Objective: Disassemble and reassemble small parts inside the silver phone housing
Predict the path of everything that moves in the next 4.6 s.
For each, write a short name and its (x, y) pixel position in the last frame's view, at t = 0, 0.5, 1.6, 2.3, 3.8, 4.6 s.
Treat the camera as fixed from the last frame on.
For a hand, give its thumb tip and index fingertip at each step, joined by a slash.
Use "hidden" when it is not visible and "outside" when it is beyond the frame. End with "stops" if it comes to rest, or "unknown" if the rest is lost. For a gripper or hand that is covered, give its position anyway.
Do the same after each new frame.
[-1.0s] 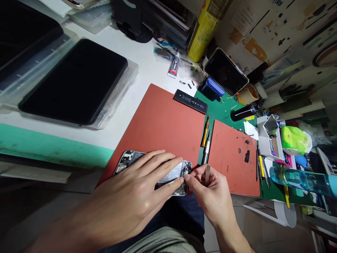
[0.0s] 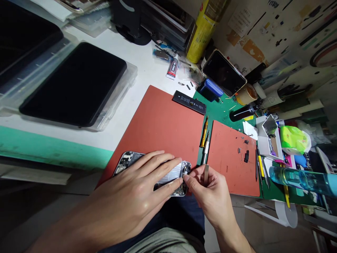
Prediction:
opened silver phone housing: (153, 174) (152, 174) (158, 177) (183, 207) (183, 231) (182, 234)
silver metal tweezers: (206, 175) (206, 175) (242, 199) (226, 160) stops
left hand: (164, 189)/(185, 177) (163, 188)/(183, 177) (168, 185)/(184, 170) (186, 208)/(193, 182) (190, 216)/(191, 204) (186, 217)/(188, 205)
right hand: (184, 172)/(191, 181) (185, 172)/(191, 182) (236, 197)/(225, 199) (222, 208)/(215, 183) (194, 208)/(190, 199) (193, 211)/(191, 203)

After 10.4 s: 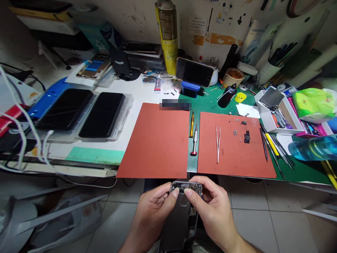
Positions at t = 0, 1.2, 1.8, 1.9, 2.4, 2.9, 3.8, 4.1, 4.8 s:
left hand: (184, 191)/(185, 194) (178, 180)/(180, 180) (179, 180)/(181, 181) (181, 179)/(182, 181) (180, 180)/(181, 182) (178, 181)/(181, 184) (177, 181)/(180, 182) (177, 181)/(180, 181) (176, 180)/(178, 184)

